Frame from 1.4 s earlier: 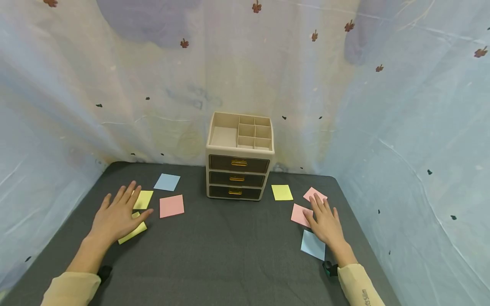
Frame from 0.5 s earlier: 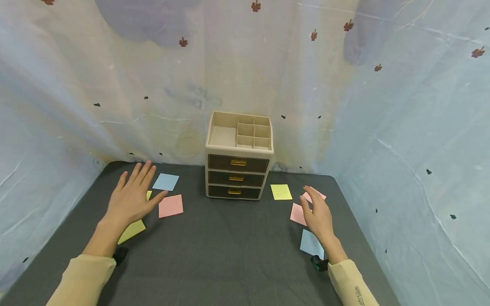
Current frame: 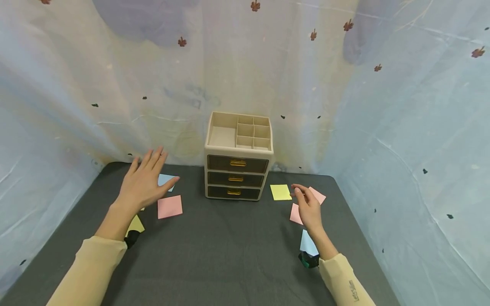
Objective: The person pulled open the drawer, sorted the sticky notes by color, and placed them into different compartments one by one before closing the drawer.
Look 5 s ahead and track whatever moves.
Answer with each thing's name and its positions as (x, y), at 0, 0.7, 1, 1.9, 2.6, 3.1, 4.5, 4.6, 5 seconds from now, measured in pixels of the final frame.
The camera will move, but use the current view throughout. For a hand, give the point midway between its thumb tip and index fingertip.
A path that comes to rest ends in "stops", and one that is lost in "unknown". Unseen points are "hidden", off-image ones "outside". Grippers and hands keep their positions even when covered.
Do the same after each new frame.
left hand: (168, 165) (188, 150) (194, 145) unknown
right hand: (292, 187) (270, 180) (261, 178) (243, 168) (235, 166) (233, 166) (233, 175) (233, 176) (233, 181)

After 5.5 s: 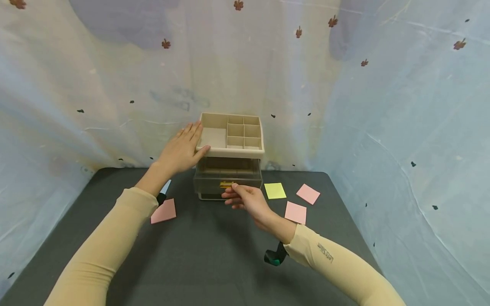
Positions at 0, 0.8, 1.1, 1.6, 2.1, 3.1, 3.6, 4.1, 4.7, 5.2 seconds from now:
right hand: (224, 188) (224, 196) (225, 199) (223, 201) (226, 203) (271, 207) (301, 212) (313, 220) (309, 236) (306, 242)

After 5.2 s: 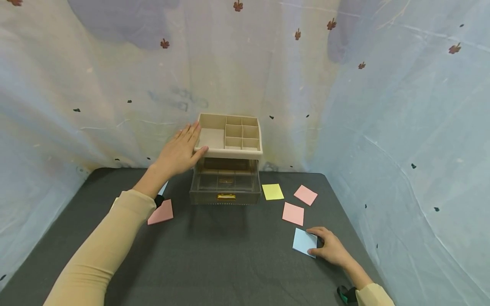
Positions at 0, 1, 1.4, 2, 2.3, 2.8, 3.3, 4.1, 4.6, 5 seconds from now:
blue sticky note pad: (305, 242) (307, 242) (308, 243) (308, 241) (306, 236) (304, 228) (300, 213) (296, 191) (289, 178) (278, 170)
right hand: (304, 243) (303, 242) (306, 238) (309, 230) (308, 227) (308, 218) (305, 205) (303, 184) (296, 169) (285, 161)

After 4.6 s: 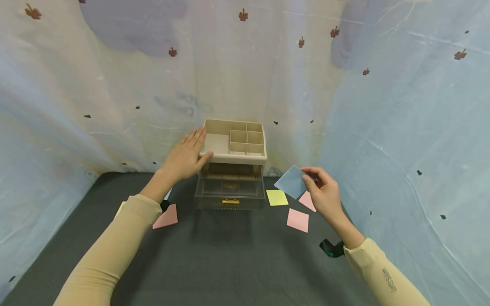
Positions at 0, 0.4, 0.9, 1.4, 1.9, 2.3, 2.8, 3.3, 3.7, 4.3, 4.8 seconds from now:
blue sticky note pad: (292, 183) (281, 175) (261, 170) (243, 175) (230, 182) (222, 187) (216, 192) stops
right hand: (300, 174) (288, 166) (266, 161) (244, 165) (229, 171) (220, 176) (213, 181) (211, 182) (211, 186) (212, 189) (214, 176)

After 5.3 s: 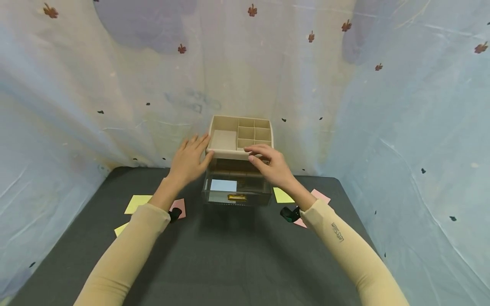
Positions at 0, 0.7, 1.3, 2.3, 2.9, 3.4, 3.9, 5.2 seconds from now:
blue sticky note pad: (173, 183) (173, 183) (173, 183) (173, 183) (170, 172) (169, 174) (174, 173) (188, 163)
left hand: (208, 144) (194, 160) (171, 168) (155, 184) (157, 189) (157, 189) (157, 187) (160, 175)
right hand: (243, 154) (264, 141) (262, 136) (262, 136) unknown

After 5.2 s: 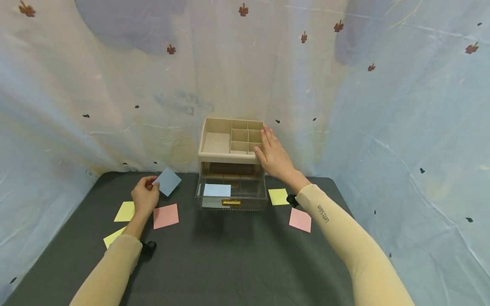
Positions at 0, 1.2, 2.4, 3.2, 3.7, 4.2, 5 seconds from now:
blue sticky note pad: (167, 181) (173, 165) (185, 154) (213, 159) (230, 164) (242, 174) (247, 186)
left hand: (151, 180) (157, 166) (166, 155) (195, 157) (213, 160) (231, 167) (238, 178)

